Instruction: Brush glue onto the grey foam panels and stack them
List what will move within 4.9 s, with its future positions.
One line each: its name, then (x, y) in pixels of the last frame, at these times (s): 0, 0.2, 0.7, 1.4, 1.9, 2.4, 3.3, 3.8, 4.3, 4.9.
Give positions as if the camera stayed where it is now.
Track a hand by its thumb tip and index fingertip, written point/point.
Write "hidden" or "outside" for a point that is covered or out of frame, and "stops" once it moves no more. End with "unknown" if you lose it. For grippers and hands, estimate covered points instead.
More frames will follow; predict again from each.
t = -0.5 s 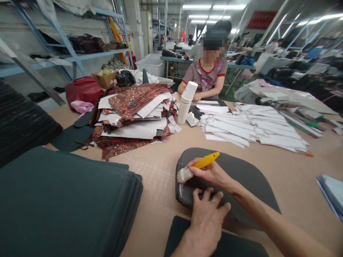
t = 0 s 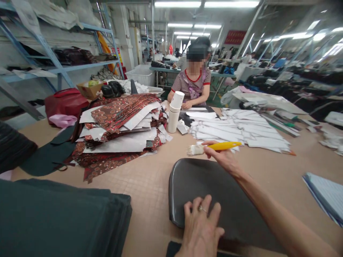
yellow-handled glue brush: (213, 148) (205, 149) (245, 153) (289, 180) outside (192, 206) (237, 155) (195, 208) (220, 248) outside
left hand: (224, 232)/(221, 209) (213, 223)/(213, 204) (203, 216)/(213, 203) (198, 207)/(210, 200) (208, 217)/(215, 204) (219, 240)/(222, 221) (221, 241)/(224, 221) (146, 217)/(152, 201) (175, 199)/(184, 187) (206, 216)/(214, 201)
right hand: (204, 147)/(201, 145) (199, 151)/(196, 150) (240, 156)/(235, 153) (278, 175)/(272, 174) outside (183, 211)/(183, 210) (226, 151)/(229, 163) (185, 213)/(181, 207) (209, 239)/(205, 237) outside

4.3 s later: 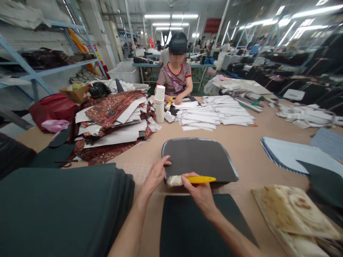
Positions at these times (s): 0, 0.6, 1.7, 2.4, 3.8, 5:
yellow-handled glue brush: (191, 180) (265, 181) outside outside outside (269, 239)
grey foam panel: (198, 160) (198, 160) (198, 160) (198, 160) (230, 180) (198, 216)
left hand: (163, 164)/(170, 156) (185, 170)/(191, 160) (204, 177)/(207, 172) (200, 178)/(207, 172) (197, 224)/(164, 197) (179, 230)/(161, 203)
right hand: (183, 176)/(183, 178) (253, 174)/(249, 179) (324, 200)/(309, 194) outside/(323, 205) outside (254, 241)/(257, 218)

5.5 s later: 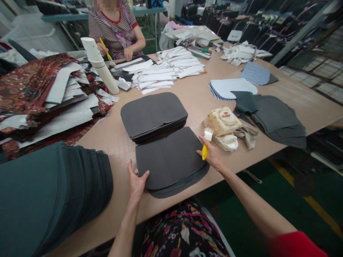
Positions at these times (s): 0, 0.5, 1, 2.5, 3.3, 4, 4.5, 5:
yellow-handled glue brush: (206, 144) (209, 149) (207, 147) (204, 147) (206, 148) (206, 148) (206, 147) (205, 155)
grey foam panel: (169, 158) (171, 160) (168, 161) (170, 161) (177, 160) (177, 160) (175, 161) (172, 169)
left hand: (149, 169)/(131, 160) (149, 168)/(133, 159) (149, 168)/(132, 158) (151, 169)/(134, 157) (150, 172)/(132, 159) (150, 174)/(136, 157) (147, 175)/(154, 160) (146, 187)/(158, 175)
right hand: (198, 150)/(200, 137) (201, 154)/(203, 141) (200, 153)/(201, 140) (201, 153)/(197, 143) (200, 155)/(198, 145) (200, 155)/(198, 145) (200, 154)/(197, 144) (202, 159)/(198, 151)

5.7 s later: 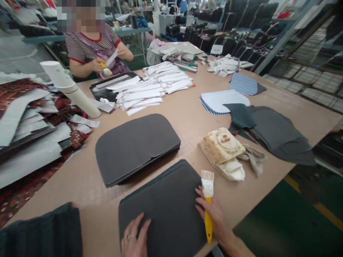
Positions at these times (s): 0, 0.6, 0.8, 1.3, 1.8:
yellow-handled glue brush: (208, 206) (206, 202) stops
grey foam panel: (163, 218) (164, 207) stops
left hand: (148, 225)/(156, 211) (180, 169)/(180, 169) (181, 167)/(178, 168) (180, 168)/(176, 164) (180, 168)/(179, 163)

